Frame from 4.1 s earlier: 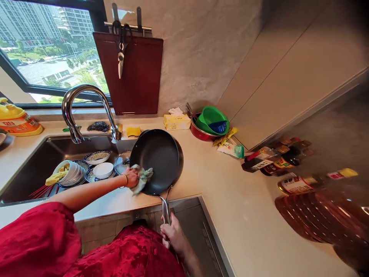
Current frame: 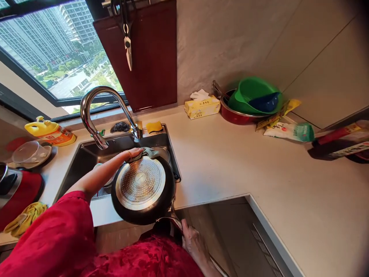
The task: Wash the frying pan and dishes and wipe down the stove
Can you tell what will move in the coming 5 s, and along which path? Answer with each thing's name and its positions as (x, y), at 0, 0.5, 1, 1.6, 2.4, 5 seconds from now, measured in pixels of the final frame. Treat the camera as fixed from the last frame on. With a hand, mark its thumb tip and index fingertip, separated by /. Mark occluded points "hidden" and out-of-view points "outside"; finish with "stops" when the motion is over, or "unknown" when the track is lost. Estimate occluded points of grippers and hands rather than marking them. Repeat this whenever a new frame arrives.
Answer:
black frying pan: (143, 187) (147, 186) (147, 180) (151, 179) (149, 176) (154, 178)
grey-green dishcloth: (144, 154) (154, 178) (169, 215) (146, 153) (126, 208) (127, 156)
right hand: (187, 233)/(180, 223) (184, 227)/(181, 225) (186, 229)/(180, 220) (184, 229)/(178, 219) (183, 229)/(178, 222) (180, 223)/(175, 217)

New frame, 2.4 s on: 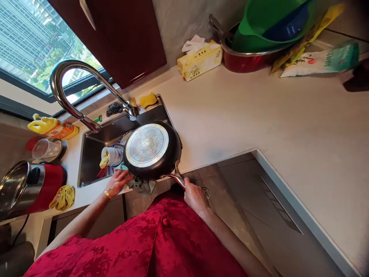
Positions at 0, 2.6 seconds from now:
black frying pan: (151, 150) (159, 152)
grey-green dishcloth: (136, 181) (125, 136)
left hand: (123, 177)/(131, 173) (126, 150)/(130, 142)

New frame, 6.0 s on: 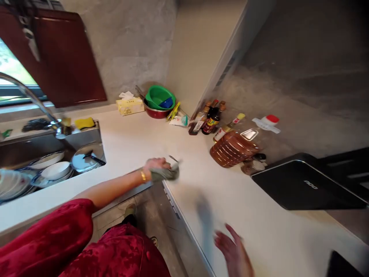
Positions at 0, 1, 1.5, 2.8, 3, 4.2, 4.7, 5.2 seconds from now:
grey-green dishcloth: (165, 172) (181, 157) (205, 143) (175, 148) (148, 139) (103, 136) (87, 132) (59, 129)
black spatula: (94, 158) (94, 158) (94, 158) (94, 158) (94, 158) (98, 154) (65, 157) (35, 161)
chrome faucet handle: (65, 129) (65, 129) (65, 129) (65, 129) (65, 129) (65, 129) (65, 129) (63, 121)
left hand: (176, 175)/(176, 174) (128, 153)/(130, 150) unknown
right hand: (224, 226)/(217, 216) (180, 161)/(182, 155) (204, 139)/(206, 137) (169, 152)/(174, 148) (142, 145)/(143, 141) (102, 140)/(97, 138) (89, 131)/(87, 127) (59, 126)/(60, 125)

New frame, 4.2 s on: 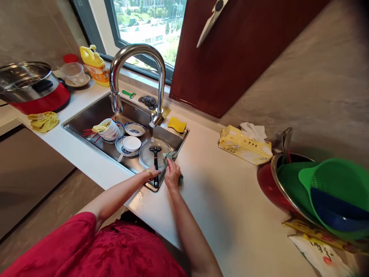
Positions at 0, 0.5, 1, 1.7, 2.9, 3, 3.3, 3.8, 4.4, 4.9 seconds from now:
grey-green dishcloth: (172, 162) (163, 147) (150, 122) (136, 127) (137, 131) (136, 131) (134, 130) (128, 137) (133, 132) (126, 133)
black spatula: (156, 163) (134, 150) (119, 135) (115, 135) (112, 136) (111, 135) (113, 136) (124, 134) (119, 135) (115, 136)
left hand: (163, 172)/(161, 170) (134, 153)/(129, 153) (107, 136)/(109, 136) (107, 132)/(109, 132) (96, 131)/(106, 133) (95, 131)/(105, 132) (102, 133)/(111, 134) (95, 135)/(112, 130) (100, 127)/(102, 128) (96, 132)/(98, 129)
right hand: (168, 166)/(167, 158) (166, 149)/(169, 141) (151, 120)/(154, 118) (140, 122)/(138, 121) (137, 132)/(137, 130) (137, 133)/(136, 130) (134, 130)/(134, 128) (132, 126)/(126, 127) (131, 132)/(133, 129) (128, 133)/(128, 131)

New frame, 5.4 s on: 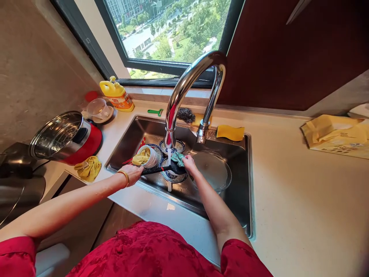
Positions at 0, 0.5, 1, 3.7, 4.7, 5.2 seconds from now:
grey-green dishcloth: (179, 158) (174, 158) (186, 162) (186, 173) (203, 140) (200, 157)
black spatula: (159, 169) (153, 170) (154, 174) hidden (178, 170) (179, 173)
right hand: (182, 159)/(181, 159) (172, 160)/(175, 158) (183, 158)/(184, 161) (187, 170)/(183, 173) (198, 140)/(196, 140) (198, 152)/(197, 152)

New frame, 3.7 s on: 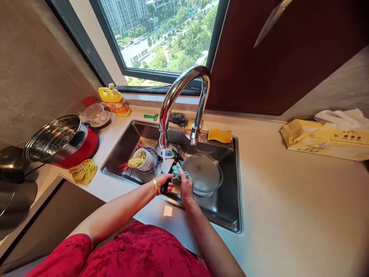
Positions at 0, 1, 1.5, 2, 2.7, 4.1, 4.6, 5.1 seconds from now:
grey-green dishcloth: (180, 172) (195, 142) (192, 158) (193, 172) (185, 154) (163, 155) (170, 155) (191, 151)
black spatula: hidden (172, 170) (173, 173) (164, 162) (161, 172) (157, 165) (159, 164) (160, 177)
right hand: (181, 169)/(177, 173) (191, 142)/(189, 142) (191, 153)/(190, 153) (201, 161)/(197, 165) (181, 155)/(183, 150) (158, 164)/(154, 160) (171, 153)/(168, 152) (201, 147)/(197, 143)

